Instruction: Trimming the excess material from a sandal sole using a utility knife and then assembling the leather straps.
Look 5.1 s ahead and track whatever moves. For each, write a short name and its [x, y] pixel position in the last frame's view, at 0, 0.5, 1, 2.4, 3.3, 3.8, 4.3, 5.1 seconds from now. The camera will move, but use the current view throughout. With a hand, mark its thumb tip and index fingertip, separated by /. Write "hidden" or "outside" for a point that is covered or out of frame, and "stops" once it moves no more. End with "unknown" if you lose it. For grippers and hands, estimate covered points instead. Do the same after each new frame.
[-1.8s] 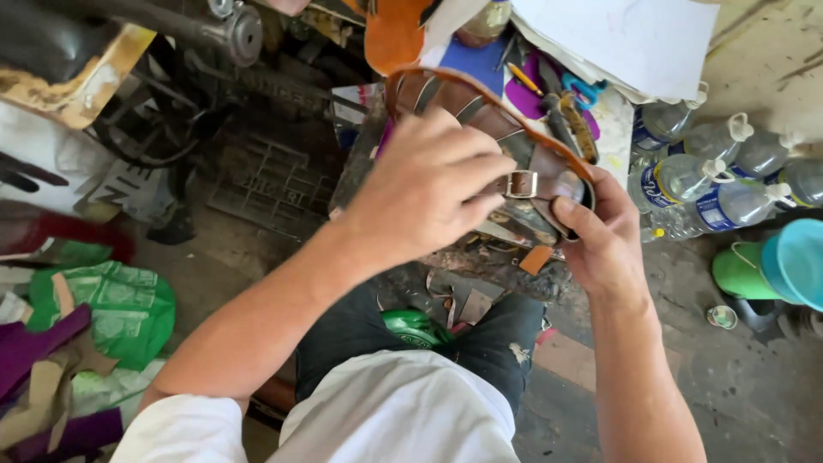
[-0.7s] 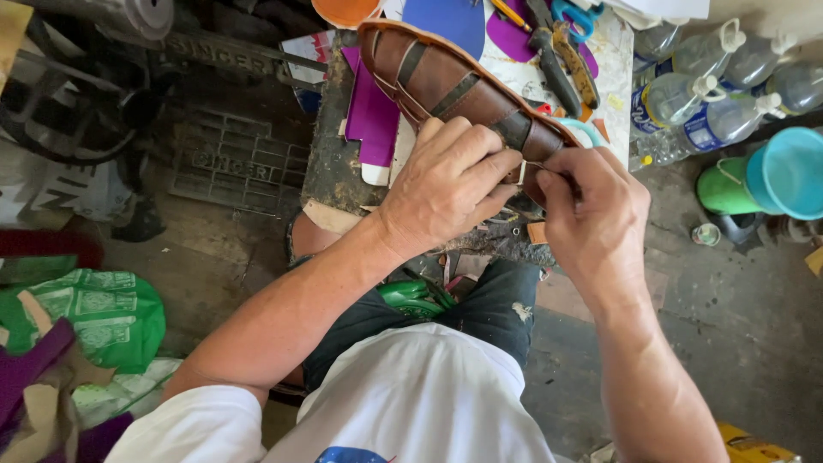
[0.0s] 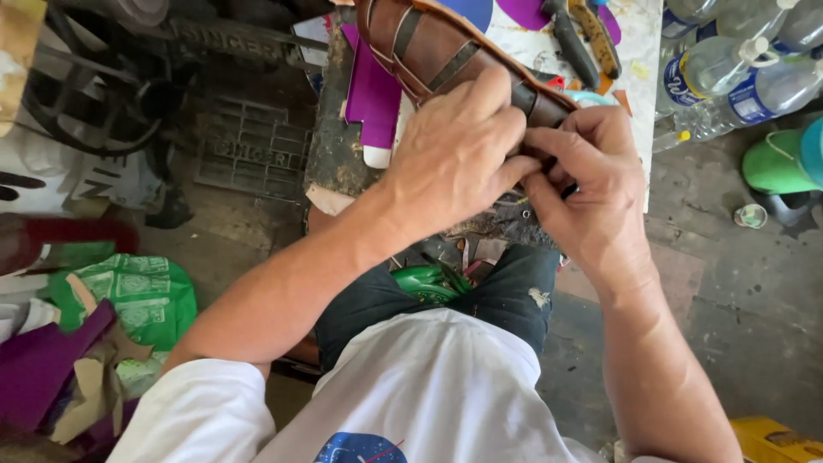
brown leather sandal on a shoe last: [463, 67] [471, 71] [466, 75] [458, 74] [443, 62] [444, 67] [460, 73] [471, 97]
left hand: [536, 159]/[500, 137] [529, 179]/[499, 178] [520, 171]/[514, 180] [461, 156]/[453, 170] [457, 154]/[451, 156] [457, 158]/[457, 158] [480, 169]/[464, 144] [432, 175]/[454, 148]
right hand: [539, 165]/[525, 133] [528, 162]/[532, 131] [513, 168]/[511, 131] [483, 164]/[497, 129] [471, 136]/[483, 126] [480, 132]/[500, 171] [520, 158]/[512, 126] [492, 181]/[543, 95]

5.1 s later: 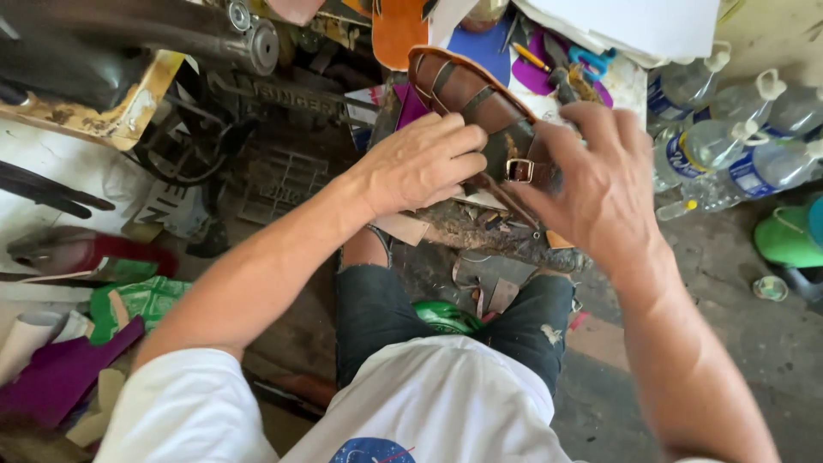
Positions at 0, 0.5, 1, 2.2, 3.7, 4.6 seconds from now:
brown leather sandal on a shoe last: [491, 126] [513, 126] [516, 114] [529, 109] [594, 39] [612, 37]
left hand: [457, 190]/[477, 164] [578, 36]/outside [516, 120]/[525, 89] [535, 203]/[540, 190] outside outside
right hand: [506, 188]/[545, 123] [613, 73]/[571, 107] [519, 153]/[528, 129] [606, 134]/[598, 161] [638, 85]/[687, 102] [658, 19]/outside

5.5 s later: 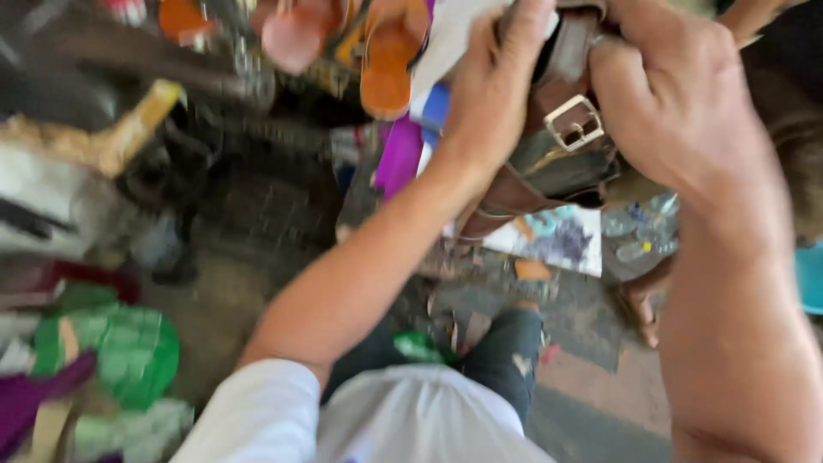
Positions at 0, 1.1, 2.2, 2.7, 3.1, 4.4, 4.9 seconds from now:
brown leather sandal on a shoe last: [547, 135] [365, 331] [333, 321] [309, 293] [326, 336] [301, 307] [460, 311]
left hand: [534, 6]/[538, 30] [354, 299]/[352, 284] [317, 327]/[298, 282] [313, 286]/[297, 256] [290, 308]/[288, 310] [275, 287]/[277, 265] [353, 386]/[372, 313]
right hand: [623, 48]/[620, 52] [361, 296]/[376, 297] [336, 257]/[338, 261] [305, 248]/[328, 248] [303, 296]/[313, 281] [285, 272]/[307, 270] [542, 303]/[527, 262]

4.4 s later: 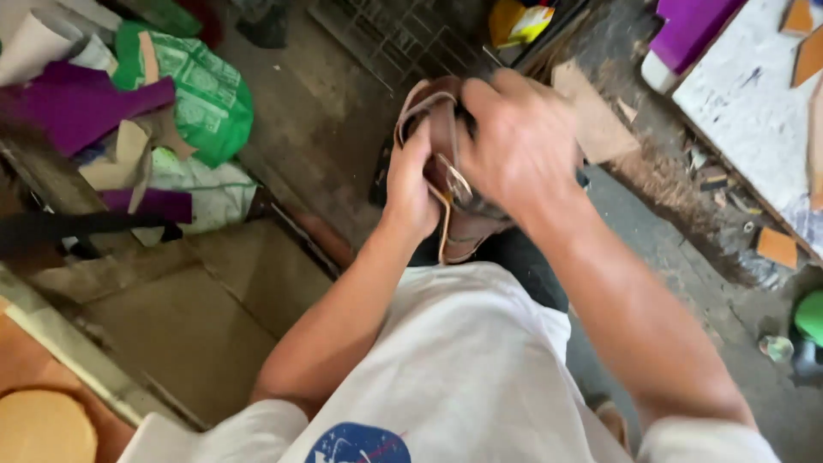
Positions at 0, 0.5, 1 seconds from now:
brown leather sandal on a shoe last: [450, 174] [707, 292] [686, 352]
left hand: [432, 134]/[437, 102] [529, 324]/[592, 243] [678, 276]/[687, 260]
right hand: [451, 119]/[480, 129] [819, 332]/outside [671, 342]/[660, 331]

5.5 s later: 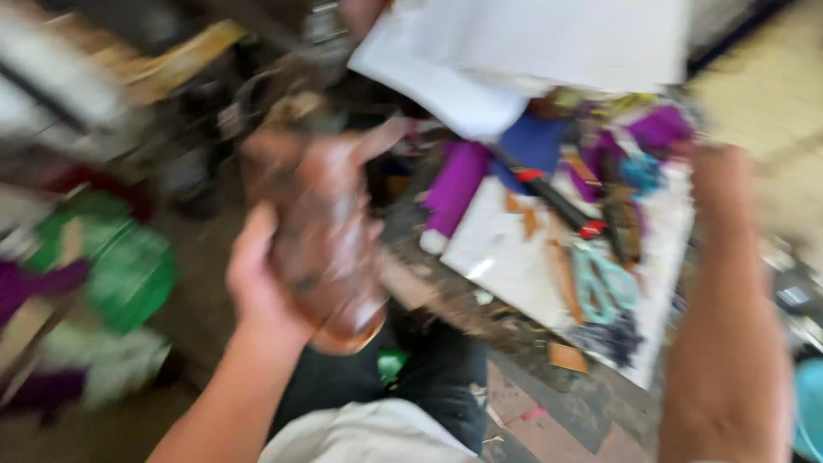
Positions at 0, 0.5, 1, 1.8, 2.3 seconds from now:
brown leather sandal on a shoe last: [319, 231] [301, 189] [284, 204] [288, 179] [290, 180]
metal cobbler's hammer: hidden [564, 332] [518, 361] [564, 385] [424, 287]
left hand: [266, 209]/[348, 200] [251, 184]/[304, 160] [238, 189]/[280, 171] [248, 194]/[286, 166] [268, 194]/[310, 185]
right hand: [700, 177]/[711, 177] [520, 357]/[505, 360] [438, 336]/[452, 367] [457, 350]/[473, 371] [428, 337]/[424, 352]

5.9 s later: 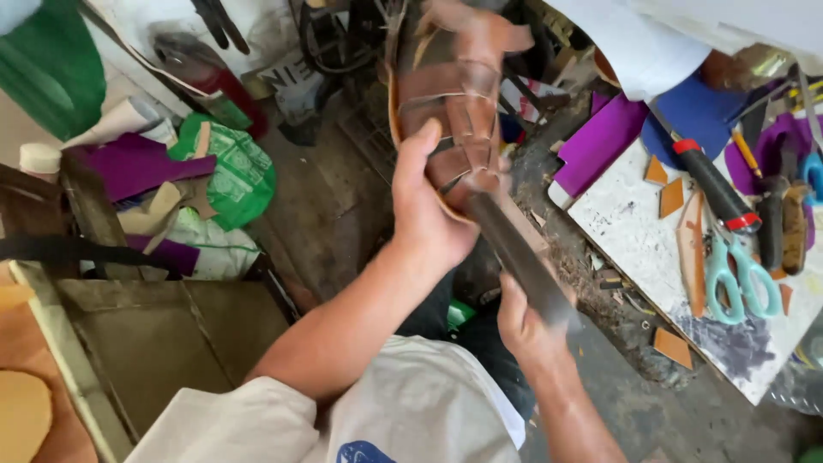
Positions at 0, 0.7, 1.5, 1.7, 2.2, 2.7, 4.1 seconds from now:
brown leather sandal on a shoe last: [450, 109] [453, 146] [543, 255] [466, 264] [450, 231] [417, 224] [449, 293]
metal cobbler's hammer: [521, 264] [679, 247] [700, 247] stops
left hand: [431, 120]/[456, 114] [411, 215]/[462, 193] [434, 336]/[478, 247] [449, 267]/[463, 152] [439, 200]/[455, 147] [413, 183]/[427, 178] [437, 323]/[477, 264]
right hand: [541, 301]/[529, 311] [680, 272]/[717, 295] [573, 282]/[581, 243] [487, 274]/[511, 219] [464, 226]/[502, 192] [403, 253]/[414, 188] [448, 344]/[459, 326]

